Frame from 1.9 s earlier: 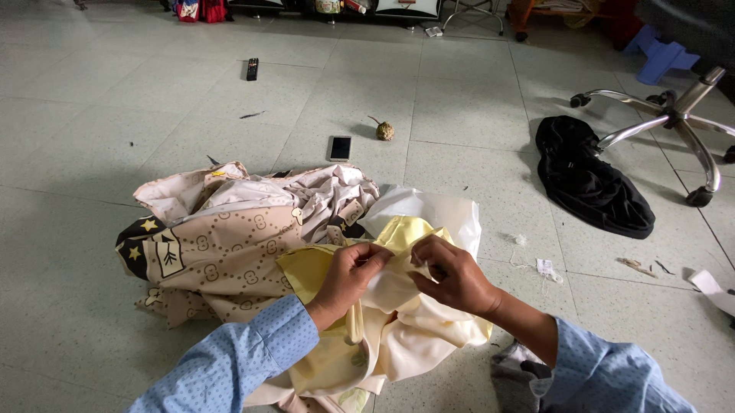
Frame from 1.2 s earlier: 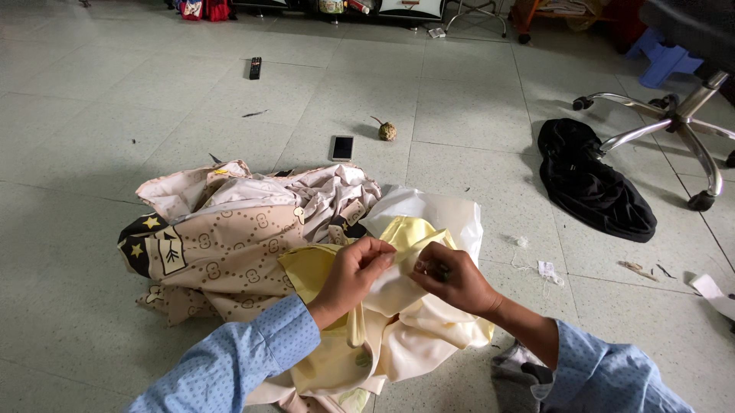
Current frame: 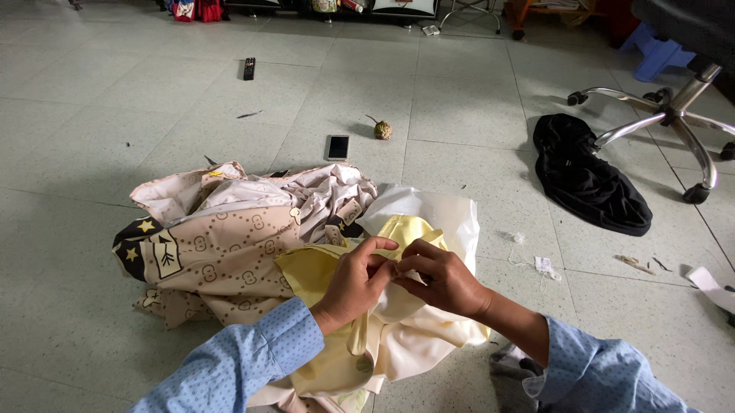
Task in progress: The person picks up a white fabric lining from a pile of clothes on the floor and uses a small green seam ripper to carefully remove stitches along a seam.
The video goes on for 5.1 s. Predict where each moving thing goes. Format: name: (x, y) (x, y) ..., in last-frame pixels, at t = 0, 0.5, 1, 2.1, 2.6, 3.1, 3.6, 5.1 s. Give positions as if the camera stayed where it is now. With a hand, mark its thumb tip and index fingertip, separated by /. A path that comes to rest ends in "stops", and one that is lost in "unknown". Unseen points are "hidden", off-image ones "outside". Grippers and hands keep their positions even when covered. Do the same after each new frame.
small green seam ripper: hidden (421, 276) (426, 275) (457, 261) (440, 269) hidden hidden (448, 264)
left hand: (392, 264)/(396, 247) (395, 271)/(395, 255) (388, 265)/(381, 258) (365, 261)/(376, 259) (415, 276)/(410, 278) (402, 270)/(393, 274) (402, 281)/(396, 283) (345, 267)/(354, 272)
right hand: (399, 275)/(397, 272) (402, 282)/(406, 277) (406, 280)/(409, 277) (428, 225)/(421, 230) (410, 249)/(404, 255) (430, 267)/(427, 269) (437, 275)/(465, 281) (427, 263)/(445, 262)

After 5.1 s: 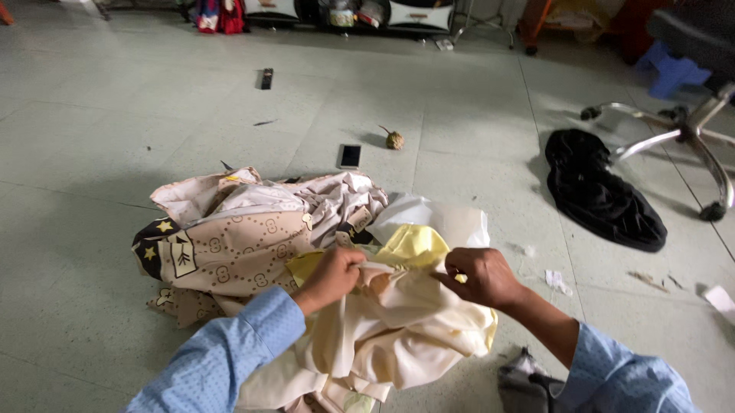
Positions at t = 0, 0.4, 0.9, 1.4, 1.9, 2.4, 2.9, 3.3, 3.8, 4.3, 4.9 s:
cream and yellow satin garment: (390, 319) (395, 320) (396, 320) (399, 321) (400, 328) (399, 332) (398, 326) (392, 321) (394, 323) (394, 321) (393, 316)
small green seam ripper: (458, 275) (466, 276) (474, 282) (473, 277) (471, 273) (464, 307) (463, 290) (463, 277) hidden hidden hidden
left hand: (355, 275)/(364, 281) (408, 289)/(406, 289) (380, 287)/(376, 286) (403, 300)/(401, 304) (417, 302)/(397, 311) (422, 307)/(421, 308) (384, 312)/(375, 321) (378, 280)/(372, 285) (406, 294)/(384, 304) (368, 287)/(358, 293) (416, 287)/(410, 287)
right hand: (437, 274)/(455, 274) (439, 281)/(456, 282) (449, 284)/(478, 295) (449, 285)/(465, 298) (440, 281)/(467, 292) (431, 282)/(430, 294) (437, 292)/(450, 284) (434, 278)/(462, 279) (430, 284)/(459, 285) (443, 278)/(465, 286) (432, 268)/(440, 273)

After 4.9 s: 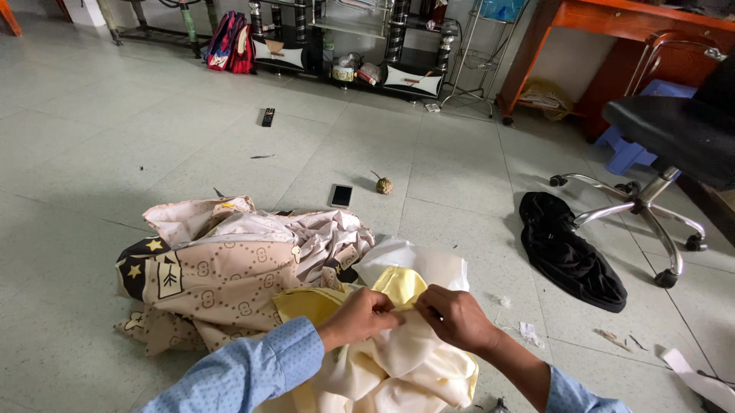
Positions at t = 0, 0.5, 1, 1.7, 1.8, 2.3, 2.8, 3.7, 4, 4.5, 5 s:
cream and yellow satin garment: (379, 352) (382, 344) (379, 350) (376, 352) (378, 352) (377, 348) (381, 364) (407, 365) (405, 361) (406, 362) (418, 363)
left hand: (403, 324)/(396, 324) (379, 313)/(374, 316) (413, 316)/(411, 315) (378, 316)/(373, 321) (375, 316)/(370, 323) (358, 289)/(359, 291) (346, 332)/(346, 330) (359, 341)/(360, 333) (337, 311)/(335, 318) (355, 315)/(358, 323) (379, 336)/(385, 339)
right hand: (419, 306)/(426, 311) (431, 298)/(446, 308) (418, 299)/(422, 304) (438, 314)/(464, 316) (441, 313)/(467, 315) (486, 280)/(504, 288) (485, 291)/(503, 303) (494, 274)/(505, 283) (494, 276)/(506, 287) (475, 290)/(486, 297) (405, 363)/(401, 334)

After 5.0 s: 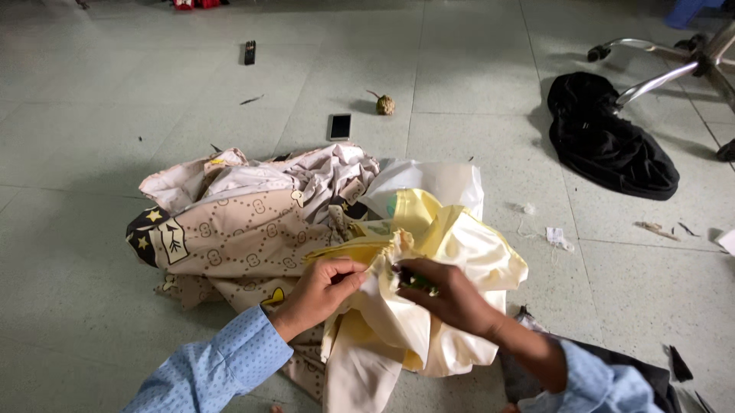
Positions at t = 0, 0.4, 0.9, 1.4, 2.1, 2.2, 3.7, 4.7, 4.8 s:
cream and yellow satin garment: (411, 293) (418, 287) (415, 284) (418, 284) (415, 283) (414, 284) (398, 284) stops
small green seam ripper: (416, 280) (415, 289) (411, 293) (412, 293) (407, 291) (407, 292) (496, 212) (472, 211) (485, 201)
left hand: (367, 272)/(375, 274) (377, 282)/(386, 277) (379, 284)/(389, 279) (381, 284)/(391, 279) (385, 285)/(392, 288) (385, 284)/(391, 286) (341, 251)/(335, 254) (423, 245)/(424, 246) (420, 244)/(416, 249)
right hand: (399, 294)/(393, 265) (397, 298)/(396, 270) (396, 302)/(395, 274) (397, 302)/(397, 274) (398, 301)/(398, 276) (399, 301)/(396, 274) (479, 222)/(498, 213) (454, 203)/(480, 204) (464, 198)/(492, 197)

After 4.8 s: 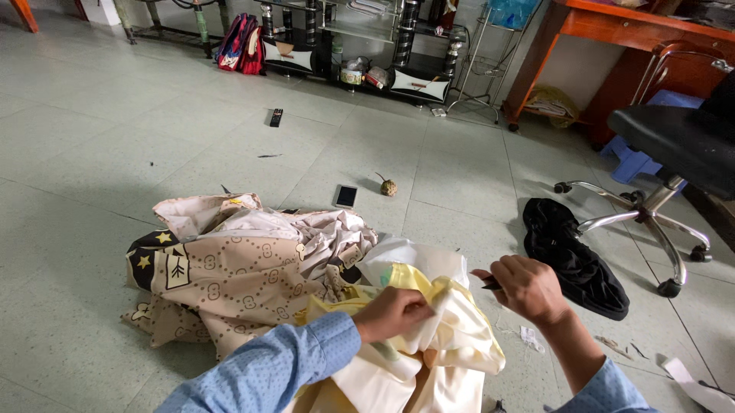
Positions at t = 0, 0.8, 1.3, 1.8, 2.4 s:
cream and yellow satin garment: (408, 350) (394, 346) (408, 360) (407, 354) (393, 302)
small green seam ripper: (493, 285) (675, 325) (452, 315) (440, 298) (531, 231)
left hand: (431, 314)/(425, 318) (353, 298)/(350, 299) (427, 316)/(427, 311) (399, 314)/(396, 300) (336, 189)/(340, 180)
right hand: (476, 278)/(499, 282) (644, 307)/(656, 338) (430, 328)/(430, 313) (421, 308)/(424, 304) (497, 222)/(509, 221)

